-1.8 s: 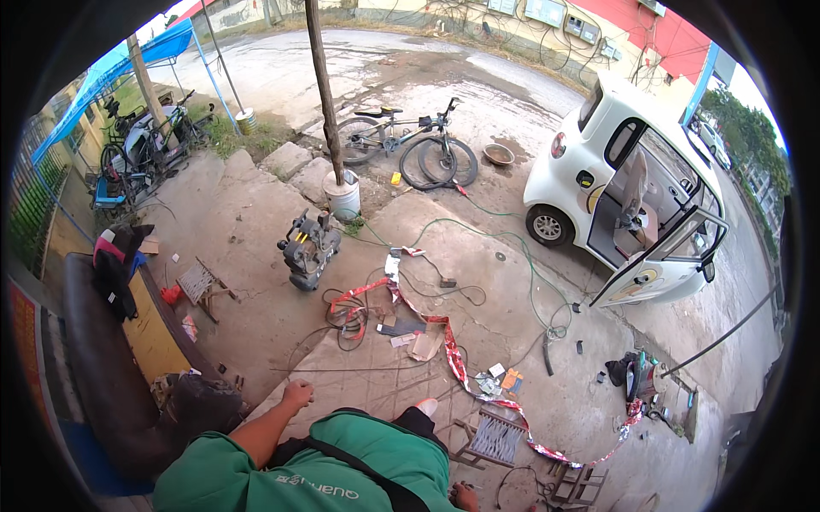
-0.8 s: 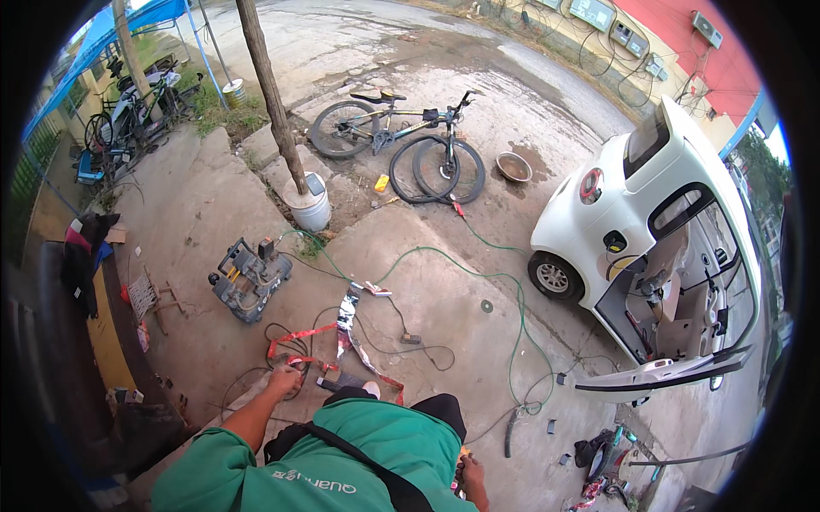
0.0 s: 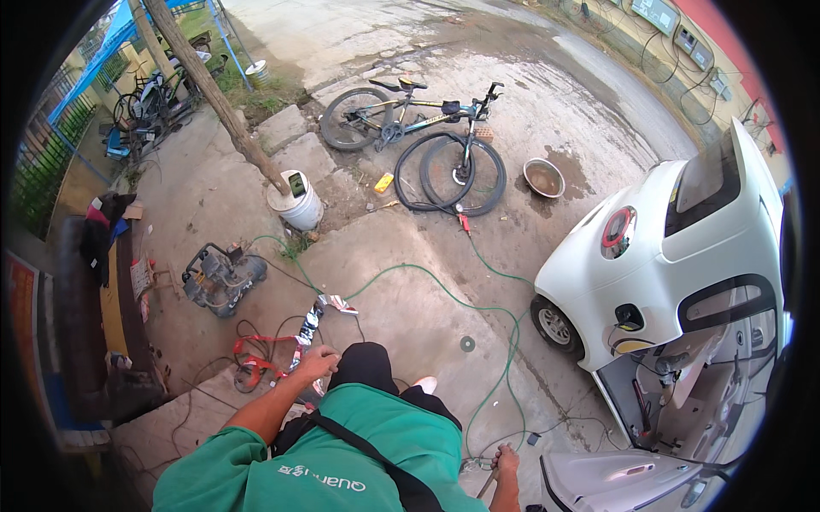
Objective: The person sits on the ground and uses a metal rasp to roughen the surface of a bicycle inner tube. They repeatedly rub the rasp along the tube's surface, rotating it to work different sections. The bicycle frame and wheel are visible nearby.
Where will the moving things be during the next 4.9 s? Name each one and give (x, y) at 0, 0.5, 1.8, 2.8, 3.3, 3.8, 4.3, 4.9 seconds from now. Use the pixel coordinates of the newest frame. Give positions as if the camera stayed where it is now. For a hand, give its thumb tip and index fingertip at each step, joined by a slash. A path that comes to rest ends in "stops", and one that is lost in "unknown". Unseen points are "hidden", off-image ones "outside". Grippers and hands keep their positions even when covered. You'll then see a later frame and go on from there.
metal rasp with wooden handle: (487, 483) (512, 411) (471, 211) (430, 175) (400, 170) hidden hidden (399, 178)
black bicycle inner tube: (401, 196) (401, 196) (401, 196) (401, 196) (401, 196) (401, 196) (403, 200) (416, 188)
left hand: (335, 356)/(334, 354) (346, 348)/(346, 351) (474, 219)/(470, 227) (431, 181)/(429, 185) (402, 177)/(401, 182) (399, 201)/(397, 208) (400, 203)/(399, 207) (407, 182)/(407, 185)
right hand: (500, 446)/(498, 448) (522, 375)/(519, 378) (478, 197)/(474, 199) (474, 183)/(471, 186) (470, 184)/(468, 187) (470, 184)/(468, 186) (467, 183)/(466, 186) (475, 184)/(473, 188)

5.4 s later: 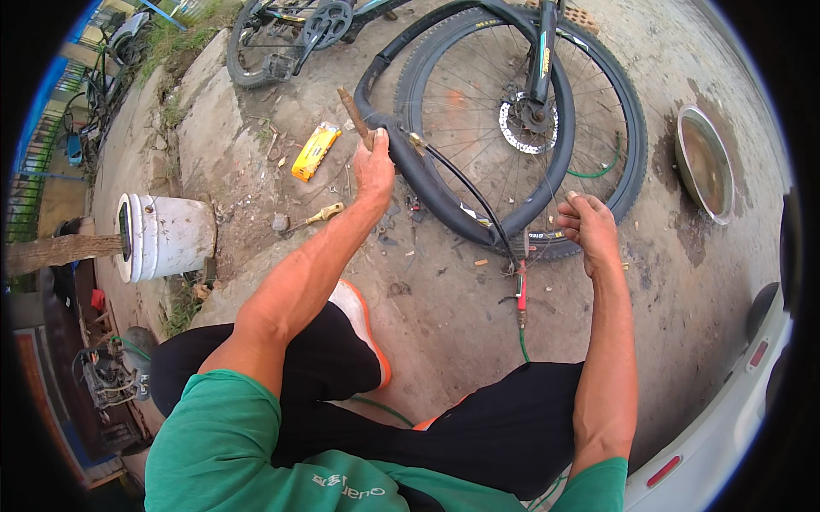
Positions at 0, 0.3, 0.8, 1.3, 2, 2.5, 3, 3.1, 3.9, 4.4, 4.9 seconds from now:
metal rasp with wooden handle: (356, 119) (371, 115) (449, 126) (488, 143) (391, 65) (369, 68) outside (300, 3) (297, 16) (299, 23) (310, 24)
black bicycle inner tube: (407, 160) (424, 158) (471, 157) (470, 137) (498, 124) (484, 114) (380, 135) (382, 133) (408, 121) (411, 133) (414, 140)
red tire inflator with gauge and hose: (521, 279) (527, 283) (529, 285) (528, 286) (532, 280) (530, 281) (519, 310) (519, 310) (523, 293) (523, 299) hidden
left hand: (380, 130)/(386, 138) (397, 129)/(406, 135) (463, 148)/(461, 143) (493, 171)/(484, 148) (421, 93)/(434, 96) (397, 79)/(404, 71) (331, 30)/(357, 32) (331, 34)/(357, 37) (326, 42)/(352, 49) (328, 53)/(343, 57) (337, 63)/(348, 66)
right hand: (572, 192)/(564, 199) (579, 189)/(569, 195) (524, 213)/(530, 193) (508, 221)/(523, 194) (590, 172)/(581, 181) (587, 199)/(578, 207) (510, 299)/(502, 280) (515, 297)/(504, 278) (551, 271)/(516, 272) (548, 273)/(508, 277) (519, 284)/(524, 255)

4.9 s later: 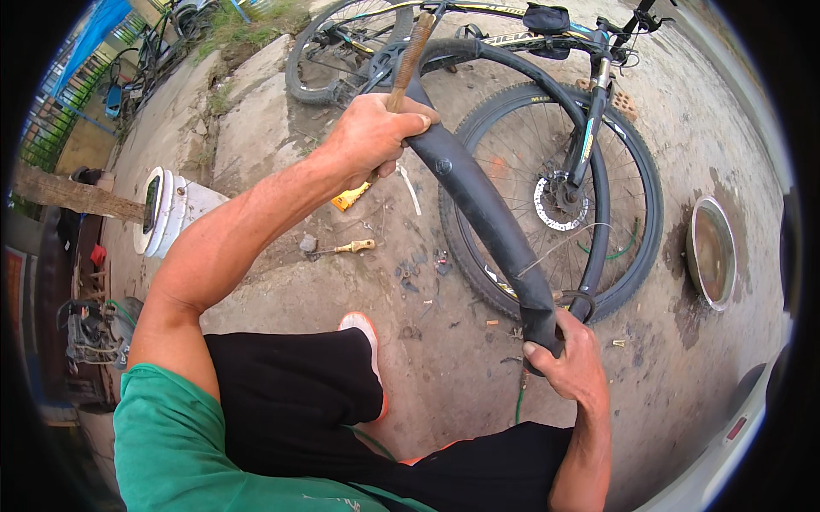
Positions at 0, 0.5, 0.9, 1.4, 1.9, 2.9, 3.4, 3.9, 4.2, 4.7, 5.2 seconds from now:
metal rasp with wooden handle: (406, 73) (461, 79) (518, 78) (513, 98) (545, 126) (600, 256) (595, 210) (607, 179) (580, 123) (695, 199) (623, 227)
black bicycle inner tube: (487, 215) (477, 237) (475, 214) (522, 235) (542, 266) (586, 224) (584, 247) (587, 239) (573, 248) (557, 296) (614, 258)
thin bent wire: (570, 237) (570, 237) (570, 237) (570, 237) (570, 237) (615, 311) (615, 290) (624, 271) (625, 227) hidden hidden
left hand: (424, 120)/(429, 123) (479, 128)/(482, 134) (538, 128)/(540, 138) (545, 124)/(549, 134) (543, 180)/(539, 178) (560, 311)/(550, 294) (566, 278)/(552, 270) (576, 255)/(559, 245) (568, 203)/(549, 196) (654, 273)/(636, 253) (606, 284)/(575, 281)
right hand: (535, 347)/(542, 323) (498, 346)/(509, 307) (476, 317)/(503, 270) (472, 344)/(484, 304) (505, 366)/(511, 329) (539, 336)/(541, 307) (545, 333)/(545, 301) (551, 328)/(549, 299) (539, 334)/(539, 307) (545, 332)/(548, 306) (583, 314)/(595, 303)

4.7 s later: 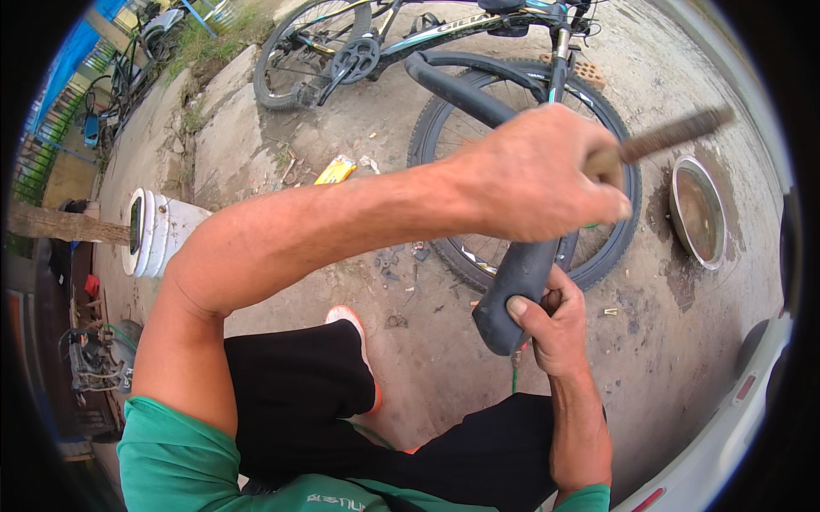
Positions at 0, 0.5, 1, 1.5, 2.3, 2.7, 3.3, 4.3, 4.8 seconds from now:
metal rasp with wooden handle: (653, 141) (580, 181) (584, 179) (594, 196) (602, 158) (674, 213) (662, 222) (681, 189) (655, 232)
black bicycle inner tube: (523, 262) (577, 216) (582, 257) (593, 248) (646, 171) (654, 148) (642, 168) (661, 208) (639, 189)
left hand: (619, 223)/(599, 206) (569, 242)/(538, 243) (582, 240)/(548, 243) (585, 244)/(572, 257) (525, 227)/(570, 106) (595, 282)/(647, 157) (610, 285)/(645, 194) (638, 255)/(659, 176) (611, 286)/(637, 213)
right hand: (513, 300)/(516, 274) (551, 278)/(566, 266) (571, 283)/(561, 262) (578, 284)/(564, 259) (646, 193)/(626, 163) (648, 209)/(638, 173) (645, 223)/(632, 206) (640, 231)/(629, 224) (646, 229)/(637, 231)

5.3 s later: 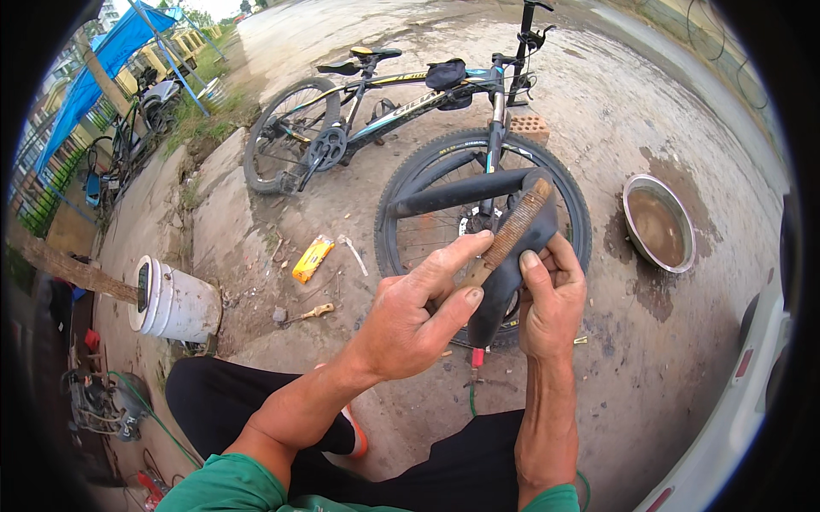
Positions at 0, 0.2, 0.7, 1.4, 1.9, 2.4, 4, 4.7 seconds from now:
metal rasp with wooden handle: (502, 243) (514, 261) (523, 251) (513, 267) (521, 252) (526, 219) (529, 256) (523, 273)
black bicycle inner tube: (538, 230) (516, 224) (517, 223) (520, 228) (515, 226) (532, 239) (521, 226) (521, 232)
left hand: (469, 296)/(479, 238) (484, 311)/(497, 257) (501, 293)/(511, 240) (490, 304)/(501, 256) (499, 287)/(507, 241) (505, 261)/(503, 215) (505, 304)/(520, 255) (497, 313)/(510, 261)
right hand: (528, 252)/(527, 227) (527, 254)/(528, 230) (522, 261)/(523, 237) (531, 259)/(529, 243) (527, 259)/(522, 260) (525, 262)/(518, 262) (532, 261)/(525, 244) (524, 264)/(524, 247)

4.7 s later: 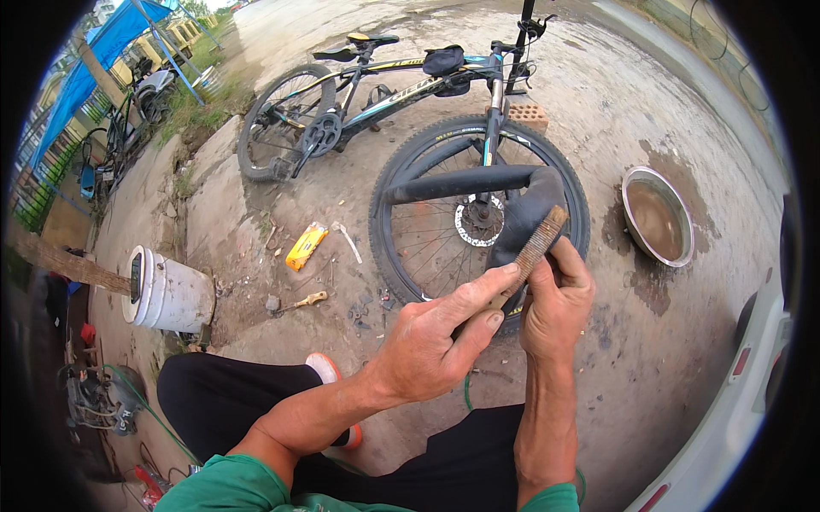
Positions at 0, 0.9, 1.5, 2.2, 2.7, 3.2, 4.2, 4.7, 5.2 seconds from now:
metal rasp with wooden handle: (525, 260) (521, 234) (517, 191) (520, 208) (506, 215) (523, 198) (519, 218) (508, 252) (509, 219)
black bicycle inner tube: (523, 218) (515, 209) (537, 224) (540, 227) (539, 218) (539, 223) (545, 228) (543, 222) (534, 225)
left hand: (497, 301)/(512, 247) (501, 276)/(508, 226) (496, 259)/(496, 214) (502, 255)/(503, 212) (482, 268)/(487, 218) (506, 241)/(515, 189) (498, 269)/(503, 219) (490, 289)/(496, 239) (496, 264)/(499, 215)

